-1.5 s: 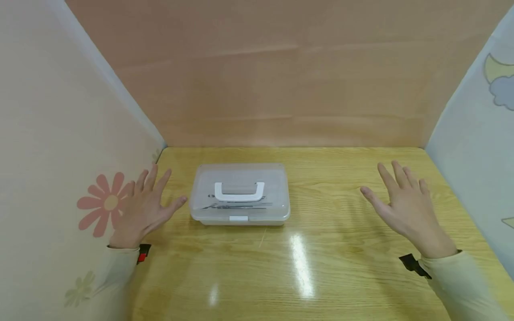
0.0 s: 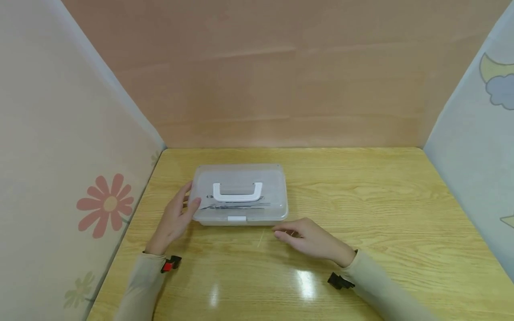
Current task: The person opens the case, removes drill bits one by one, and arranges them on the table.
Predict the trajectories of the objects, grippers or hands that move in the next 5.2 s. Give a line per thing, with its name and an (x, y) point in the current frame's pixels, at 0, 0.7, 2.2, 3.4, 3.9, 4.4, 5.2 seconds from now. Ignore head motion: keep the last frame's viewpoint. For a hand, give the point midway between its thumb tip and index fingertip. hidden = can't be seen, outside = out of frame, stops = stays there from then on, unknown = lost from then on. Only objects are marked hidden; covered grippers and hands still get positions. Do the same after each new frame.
right hand: (277, 235) (244, 229) (243, 223) (243, 227) (244, 231) (250, 249) (277, 227)

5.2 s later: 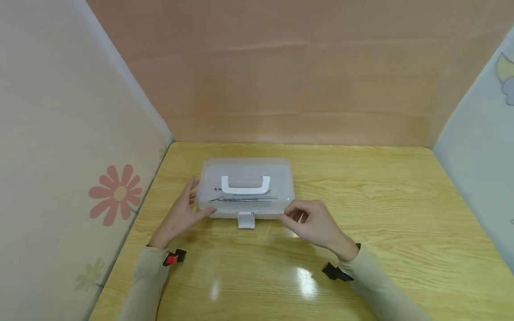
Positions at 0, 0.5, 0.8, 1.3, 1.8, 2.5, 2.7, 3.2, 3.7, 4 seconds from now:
left hand: (207, 191) (217, 199) (215, 200) (213, 201) (212, 199) (209, 188) (206, 185) (206, 179) (205, 177) (204, 174)
right hand: (284, 222) (298, 203) (295, 205) (294, 204) (295, 202) (297, 190) (297, 188) (299, 181) (299, 179) (300, 177)

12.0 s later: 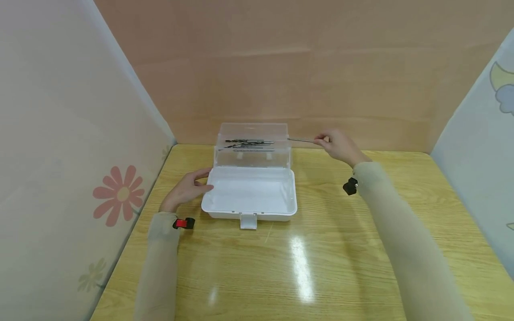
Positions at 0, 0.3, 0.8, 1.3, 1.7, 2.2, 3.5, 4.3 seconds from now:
thin silver drill bit: (303, 140) (316, 145) (332, 159) (336, 166) stops
right hand: (319, 142) (333, 146) (349, 160) (355, 166) (353, 168) (352, 168) (349, 160) (302, 137)

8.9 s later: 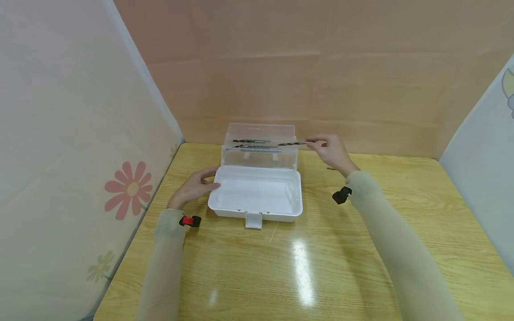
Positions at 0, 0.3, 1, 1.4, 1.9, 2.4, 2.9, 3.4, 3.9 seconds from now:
thick dark twist drill bit: (296, 144) (303, 143) (326, 155) (336, 169) (342, 172) stops
right hand: (312, 141) (321, 141) (345, 153) (355, 166) (360, 171) (360, 173) (359, 174) (360, 173) (362, 168)

